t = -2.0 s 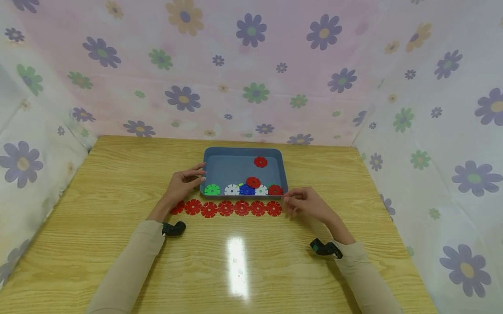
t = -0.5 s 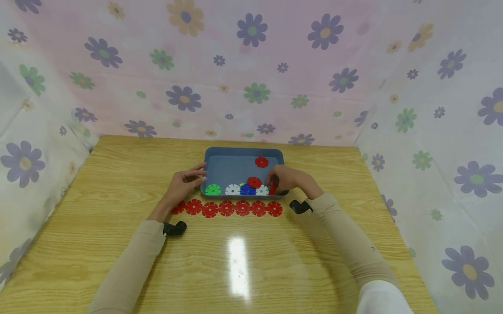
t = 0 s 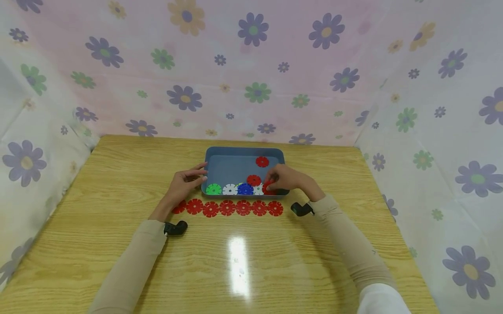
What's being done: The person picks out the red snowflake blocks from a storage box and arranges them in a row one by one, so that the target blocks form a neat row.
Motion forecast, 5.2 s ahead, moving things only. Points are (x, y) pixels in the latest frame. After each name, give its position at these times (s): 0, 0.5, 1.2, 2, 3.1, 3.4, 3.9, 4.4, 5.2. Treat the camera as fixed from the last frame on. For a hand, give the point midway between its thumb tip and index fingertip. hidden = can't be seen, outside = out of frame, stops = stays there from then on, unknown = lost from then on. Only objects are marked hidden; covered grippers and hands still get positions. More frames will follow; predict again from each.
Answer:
red snowflake block: (269, 188) (267, 181) (286, 174) (300, 199) (292, 208) stops
right hand: (271, 189) (269, 176) (294, 173) (308, 197) (301, 206) (301, 207) (301, 207) (302, 207) (294, 181)

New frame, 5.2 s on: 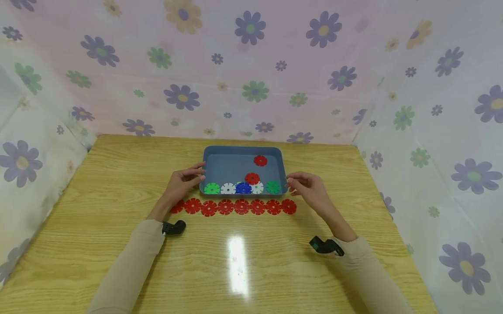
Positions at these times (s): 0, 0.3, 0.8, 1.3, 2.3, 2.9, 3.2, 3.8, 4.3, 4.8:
red snowflake block: (252, 179) (252, 179) (252, 179) (252, 178) (253, 177) (279, 168) (301, 172) (305, 205) stops
right hand: (292, 180) (268, 180) (258, 174) (256, 177) (258, 173) (288, 164) (311, 170) (315, 202) stops

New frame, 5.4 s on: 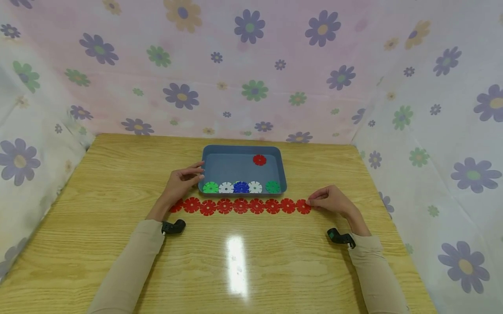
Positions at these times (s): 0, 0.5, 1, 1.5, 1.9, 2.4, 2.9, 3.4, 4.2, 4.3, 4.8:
red snowflake block: (259, 160) (259, 160) (259, 160) (259, 160) (259, 160) (256, 160) (252, 161) (248, 164) (246, 167) (246, 167) (248, 162)
right hand: (313, 203) (311, 197) (282, 177) (271, 165) (269, 164) (266, 160) (259, 161) (254, 164) stops

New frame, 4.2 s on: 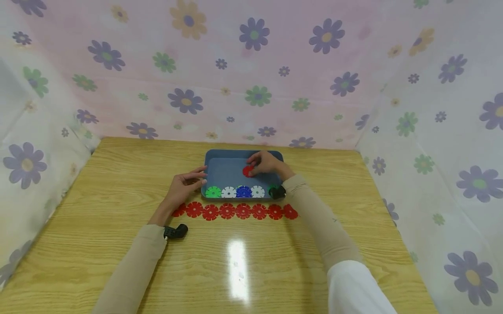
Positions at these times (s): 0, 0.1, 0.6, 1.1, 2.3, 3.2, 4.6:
red snowflake block: (249, 172) (249, 172) (251, 167) (256, 163) (315, 192) (324, 207) (323, 212)
right hand: (253, 169) (252, 170) (255, 168) (258, 161) (322, 190) (333, 205) (331, 211)

